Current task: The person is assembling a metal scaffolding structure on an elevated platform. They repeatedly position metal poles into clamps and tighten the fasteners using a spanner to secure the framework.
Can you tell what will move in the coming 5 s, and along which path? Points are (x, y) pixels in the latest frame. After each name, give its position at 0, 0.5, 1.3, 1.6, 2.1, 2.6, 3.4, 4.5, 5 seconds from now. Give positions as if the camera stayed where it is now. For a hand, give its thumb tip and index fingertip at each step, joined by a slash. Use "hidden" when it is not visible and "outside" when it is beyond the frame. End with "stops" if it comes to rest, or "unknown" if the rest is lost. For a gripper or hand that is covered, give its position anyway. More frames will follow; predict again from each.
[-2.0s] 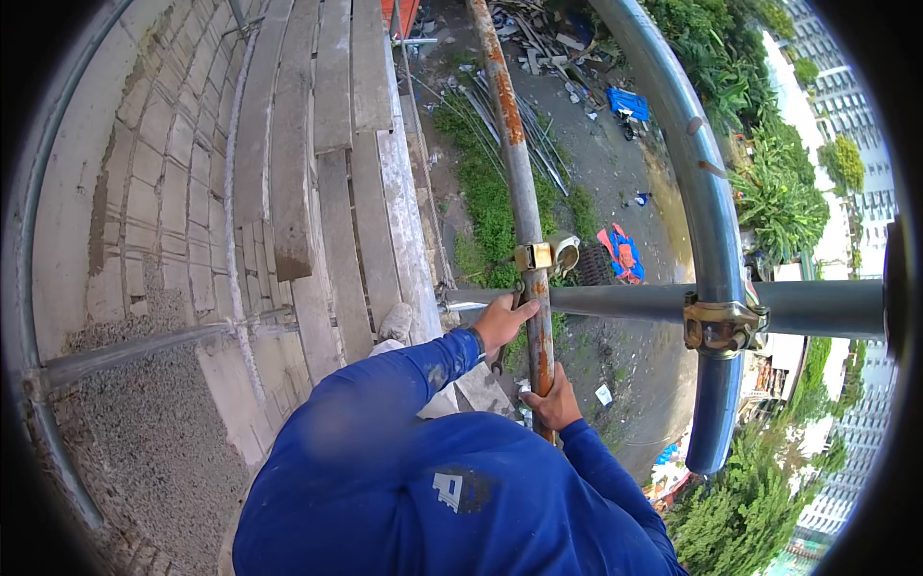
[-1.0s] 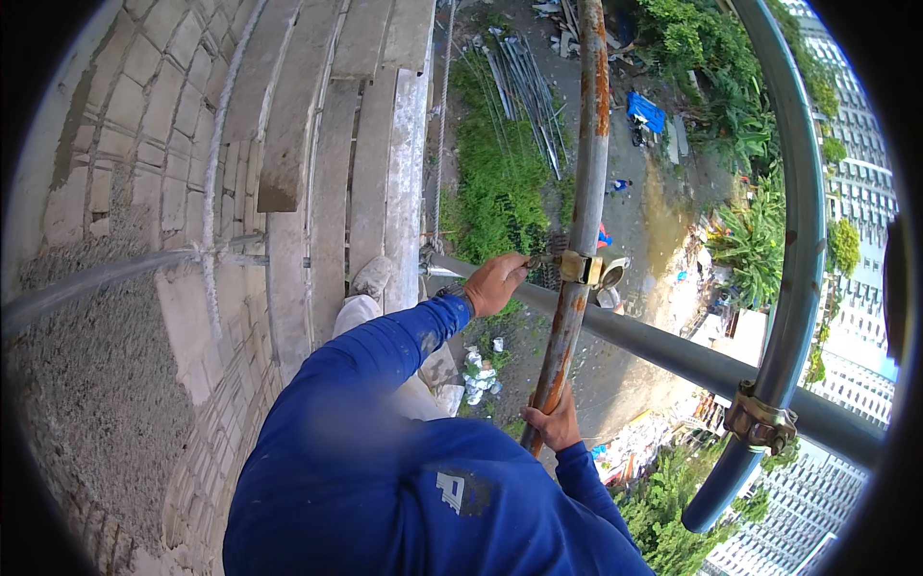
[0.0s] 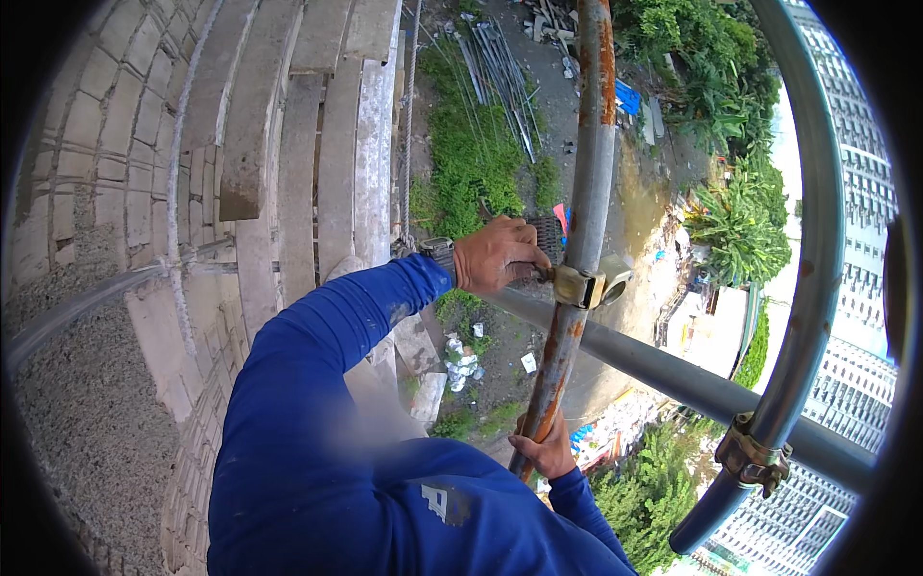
rusty metal scaffold pole: (587, 235) (589, 237) (595, 240) (597, 246) (571, 231) (553, 215) (562, 219) (585, 246) (590, 244)
brass swivel scaffold clamp: (588, 287) (591, 289) (596, 296) (598, 296) (578, 284) (562, 272) (568, 273) (591, 297) (596, 296)
metal spanner: (539, 269) (535, 254) (543, 255) (541, 250) (516, 252) (504, 301) (503, 297) (539, 262) (564, 253)
left hand: (532, 275)/(541, 266) (533, 270)/(523, 239) (544, 259)/(534, 227) (548, 207)/(556, 201) (522, 225)/(528, 222) (506, 339)/(512, 328) (491, 309)/(499, 325) (525, 254)/(514, 234) (557, 240)/(562, 213)
right hand: (514, 441)/(531, 410) (514, 443)/(534, 417) (514, 454)/(532, 422) (515, 455)/(529, 438) (505, 458)/(524, 420) (498, 450)/(518, 410) (507, 444)/(528, 403) (521, 457)/(542, 423) (525, 455)/(545, 422)

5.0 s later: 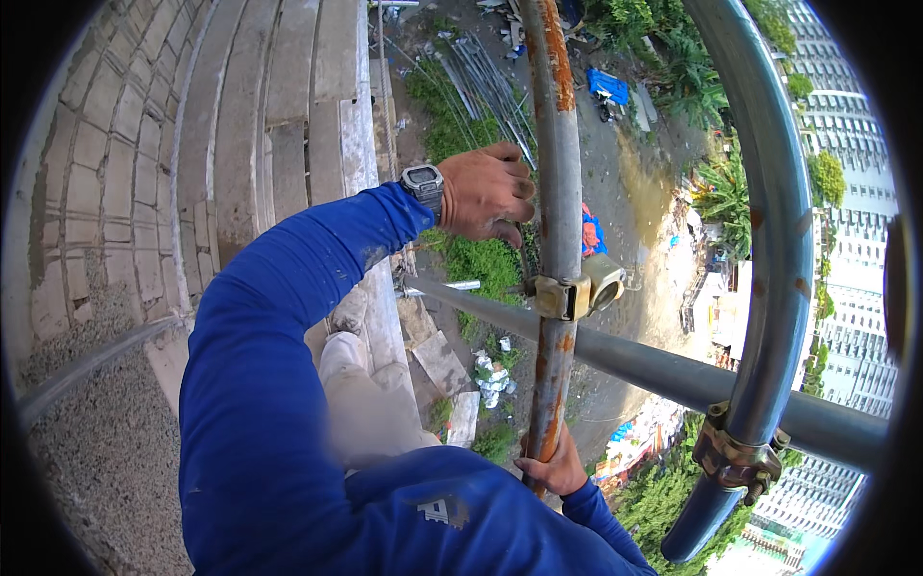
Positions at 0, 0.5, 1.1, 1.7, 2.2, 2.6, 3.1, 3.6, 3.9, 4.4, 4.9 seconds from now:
metal spanner: (522, 256) (518, 259) (521, 313) (505, 298) (512, 260) (517, 256) (508, 337) (485, 286) (484, 268) (494, 255) (510, 257)
left hand: (512, 244)/(513, 217) (516, 255)/(500, 229) (514, 320)/(520, 353) (487, 308)/(476, 321) (502, 250)/(497, 211) (508, 255)/(498, 212) (499, 342)/(500, 385) (478, 288)/(457, 279) (466, 264)/(445, 243) (474, 246)/(459, 218) (486, 239)/(482, 205)
right hand: (518, 462)/(538, 427) (517, 462)/(533, 414) (521, 464)/(534, 425) (517, 471)/(533, 426) (516, 471)/(533, 441) (514, 474)/(530, 453) (515, 472)/(529, 426) (517, 470)/(531, 419) (518, 473)/(530, 422) (516, 471)/(532, 432) (515, 468)/(532, 434)

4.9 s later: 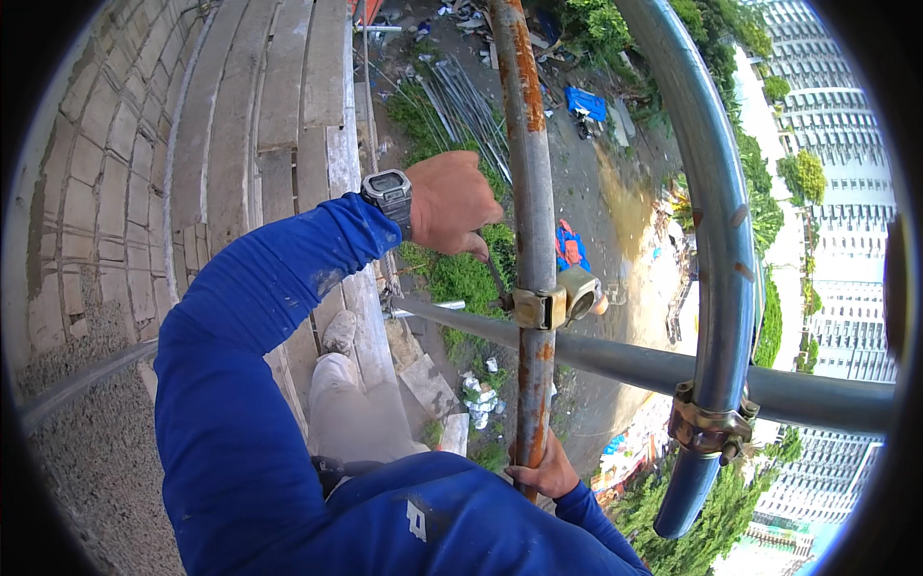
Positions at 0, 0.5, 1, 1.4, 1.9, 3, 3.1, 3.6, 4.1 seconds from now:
rusty metal scaffold pole: (537, 252) (539, 251) (523, 244) (521, 245) (518, 251) (469, 213) (470, 210) (464, 226) (437, 232)
brass swivel scaffold clamp: (552, 305) (554, 302) (542, 296) (538, 299) (535, 302) (472, 270) (472, 267) (467, 281) (441, 288)
metal spanner: (493, 271) (498, 325) (484, 332) (466, 312) (459, 288) (406, 259) (392, 219) hidden hidden
left hand: (471, 256)/(466, 225) (489, 337)/(493, 367) (474, 354)/(483, 385) (453, 324)/(452, 347) (450, 296)/(431, 277) (417, 265)/(423, 247) (416, 257)/(424, 236) (472, 231)/(465, 241) (457, 235)/(454, 242)
right hand: (509, 470)/(523, 437) (511, 468)/(526, 433) (507, 466)/(519, 420) (507, 468)/(518, 421) (505, 469)/(517, 422) (470, 437)/(493, 396) (469, 439)/(494, 396) (476, 454)/(497, 413) (462, 450)/(477, 414)

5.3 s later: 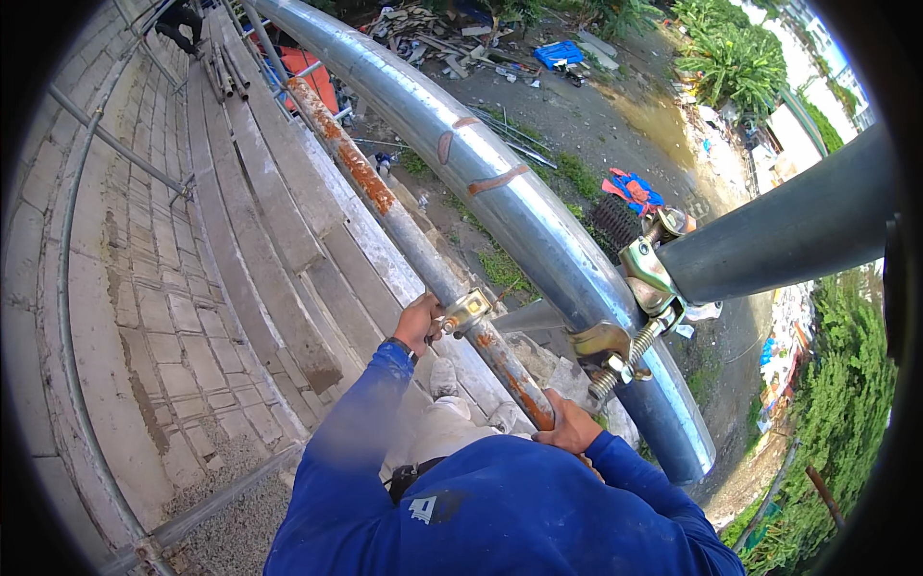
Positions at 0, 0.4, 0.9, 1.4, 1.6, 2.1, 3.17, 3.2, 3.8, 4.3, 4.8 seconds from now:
rusty metal scaffold pole: (437, 274) (434, 274) (435, 272) (455, 271) (450, 272) (437, 276) (431, 283) (430, 286) (436, 277) (446, 274) (449, 279)
brass swivel scaffold clamp: (460, 312) (453, 308) (449, 304) (476, 303) (476, 300) (452, 309) (439, 329) (435, 328) (444, 321) (454, 328) (453, 335)
metal spanner: (430, 305) (405, 288) (404, 293) (432, 290) (443, 290) (417, 296) (407, 308) (405, 307) (429, 300) (450, 302) (441, 310)
left hand: (434, 295)/(443, 301) (417, 308)/(423, 306) (423, 328)/(419, 319) (448, 319)/(450, 309) (462, 314)/(464, 295) (430, 331)/(440, 311) (409, 346)/(414, 335) (408, 346)/(414, 334) (413, 333)/(421, 318) (429, 334)/(433, 319) (428, 341)/(441, 321)
right hand: (531, 437)/(544, 393) (535, 438)/(547, 394) (536, 432)/(547, 385) (552, 435)/(557, 393) (547, 436)/(551, 388) (537, 437)/(546, 390) (520, 428)/(530, 389) (518, 426)/(528, 390) (516, 419)/(536, 381) stops

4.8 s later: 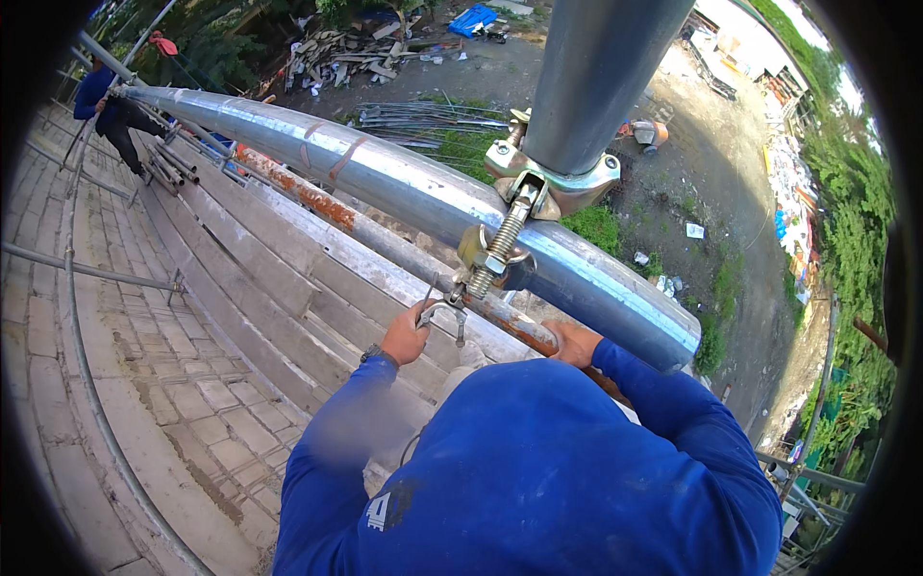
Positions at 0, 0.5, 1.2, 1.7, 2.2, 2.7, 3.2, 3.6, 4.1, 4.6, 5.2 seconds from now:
rusty metal scaffold pole: (418, 264) (418, 278) (418, 289) (419, 289) (423, 287) (391, 274) (368, 276) (368, 276) (368, 276) (393, 282) (407, 286)
brass swivel scaffold clamp: (447, 314) (450, 322) (452, 326) (453, 326) (450, 331) (461, 334) (452, 332) (445, 348) (444, 351) (453, 341) (454, 339)
metal spanner: (427, 295) (433, 303) (430, 314) (418, 320) (414, 322) (430, 319) (441, 327) (435, 340) (429, 343) (476, 286) (490, 319)
left hand: (426, 327)/(432, 305) (430, 338)/(432, 324) (435, 347)/(437, 348) (440, 338)/(442, 339) (434, 350)/(437, 346) (442, 354)/(444, 341) (438, 357)/(439, 340) (432, 361)/(435, 348) stops
right hand: (540, 366)/(540, 324) (535, 362)/(537, 332) (537, 362)/(539, 341) (536, 363)/(539, 343) (539, 368)/(539, 343) (498, 331)/(499, 307) (444, 305)/(449, 291) (426, 327)/(425, 314) (448, 332)/(447, 328) (508, 298)/(506, 297) (521, 335)/(521, 343)

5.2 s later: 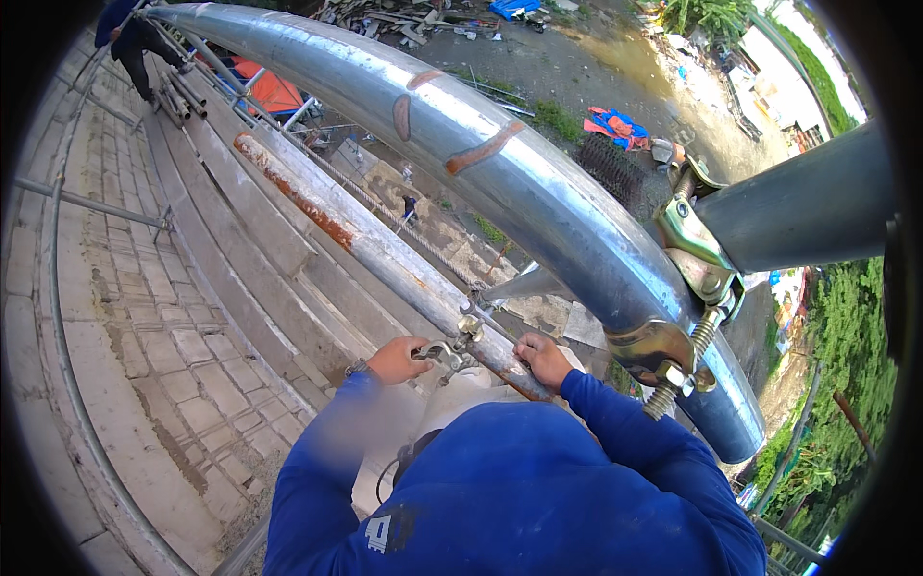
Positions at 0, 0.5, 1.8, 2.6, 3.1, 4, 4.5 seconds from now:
rusty metal scaffold pole: (425, 295) (424, 306) (428, 310) (420, 317) stops
metal spanner: (493, 327) (489, 329) (507, 325) (501, 325) (498, 328) (506, 339) (465, 304)
left hand: (427, 368)/(430, 350) (436, 330)/(445, 320) (460, 324)/(468, 330) (465, 328)/(468, 330) (465, 329)/(469, 332) (464, 334)/(468, 332) (462, 337)/(467, 335)
right hand: (523, 350)/(521, 357) (516, 352)/(513, 361) (523, 336)/(528, 332) (528, 346)/(532, 340) (527, 353)/(524, 342) (531, 357)/(529, 348) (463, 295)/(453, 293)

